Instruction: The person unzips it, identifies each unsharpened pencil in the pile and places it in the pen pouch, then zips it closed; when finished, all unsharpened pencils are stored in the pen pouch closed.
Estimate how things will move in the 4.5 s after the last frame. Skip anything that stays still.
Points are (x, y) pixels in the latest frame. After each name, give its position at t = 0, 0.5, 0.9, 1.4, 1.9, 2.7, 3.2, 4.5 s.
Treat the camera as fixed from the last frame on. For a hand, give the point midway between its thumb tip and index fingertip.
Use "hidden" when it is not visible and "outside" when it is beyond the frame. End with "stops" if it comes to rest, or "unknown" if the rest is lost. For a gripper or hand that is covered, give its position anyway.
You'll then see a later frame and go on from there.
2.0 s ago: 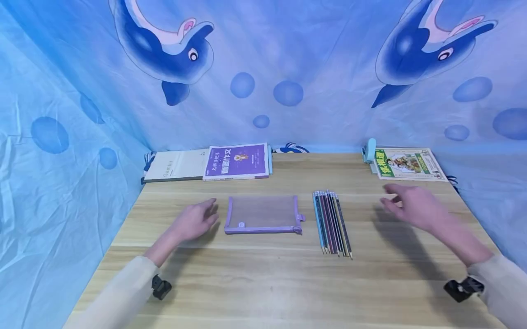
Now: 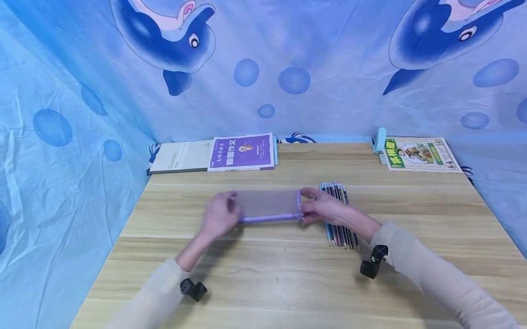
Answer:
left hand: (243, 203) (297, 214) (294, 217) (290, 221) (264, 222) (224, 229) (237, 230) (270, 221)
right hand: (297, 201) (298, 202) (299, 201) (297, 204) (303, 204) (306, 203) (305, 202) (318, 198)

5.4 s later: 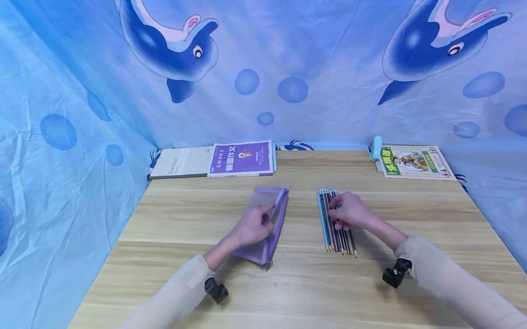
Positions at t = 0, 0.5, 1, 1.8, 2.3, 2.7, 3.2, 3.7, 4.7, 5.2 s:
red unsharpened pencil: hidden hidden hidden (328, 222) (327, 220) (326, 219) (326, 211) (304, 200) (280, 208) hidden
left hand: (268, 216) (269, 215) (271, 216) (272, 216) (272, 216) (271, 216) (270, 213) (267, 206) stops
right hand: (327, 211) (324, 210) (322, 210) (321, 207) (319, 209) (319, 213) (319, 199) (304, 188) (279, 203) (276, 205)

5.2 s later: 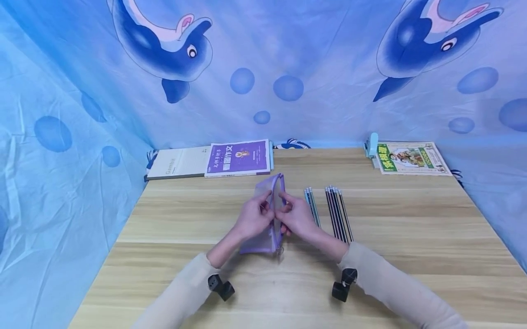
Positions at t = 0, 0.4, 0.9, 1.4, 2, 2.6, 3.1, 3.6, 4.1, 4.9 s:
dark unsharpened pencil: (331, 217) (331, 217) (331, 217) (331, 219) (328, 220) (327, 221) (323, 213) (308, 199) (289, 197) (279, 202)
right hand: (273, 204) (293, 201) (325, 207) (324, 210) (322, 209) (320, 207) (318, 201) (307, 186) (290, 183) (279, 196)

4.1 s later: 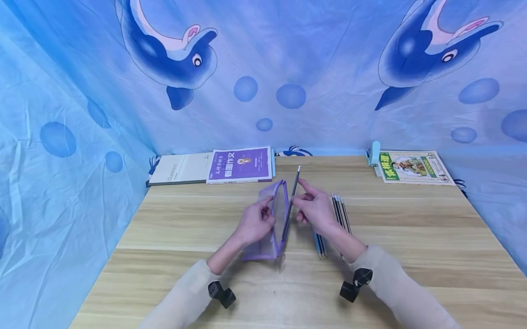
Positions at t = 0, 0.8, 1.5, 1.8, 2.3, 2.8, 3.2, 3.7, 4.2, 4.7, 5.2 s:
dark unsharpened pencil: (291, 204) (281, 208) (278, 209) hidden hidden hidden hidden hidden hidden hidden hidden
black striped unsharpened pencil: hidden (340, 225) (340, 225) (340, 225) (340, 225) (340, 225) (340, 225) (339, 226) (337, 226) (336, 227) (327, 213)
right hand: (292, 190) (281, 202) (276, 205) (285, 201) (325, 205) (334, 212) (333, 213) (332, 213) (329, 214) (327, 214) (323, 197)

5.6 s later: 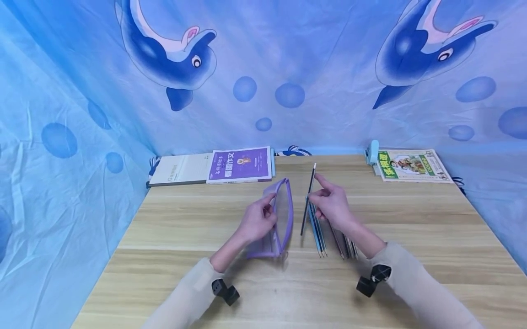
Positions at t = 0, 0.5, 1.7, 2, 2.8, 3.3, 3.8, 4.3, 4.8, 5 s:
black striped unsharpened pencil: (308, 199) (292, 201) (282, 208) hidden hidden hidden hidden hidden hidden hidden
right hand: (309, 186) (293, 188) (281, 202) (280, 204) (328, 203) (336, 209) (334, 213) (331, 213) (329, 213) (328, 207)

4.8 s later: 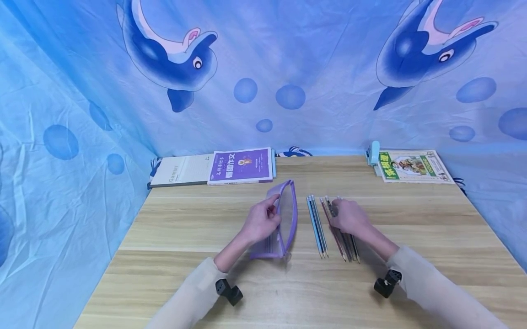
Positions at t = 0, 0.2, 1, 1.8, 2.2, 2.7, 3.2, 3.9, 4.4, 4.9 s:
black striped unsharpened pencil: (338, 227) (336, 223) (316, 205) (297, 203) (291, 207) (284, 209) (282, 210) hidden hidden hidden
right hand: (330, 214) (329, 208) (316, 189) (299, 186) (291, 194) (283, 201) (282, 203) (310, 199) (336, 206) (342, 212)

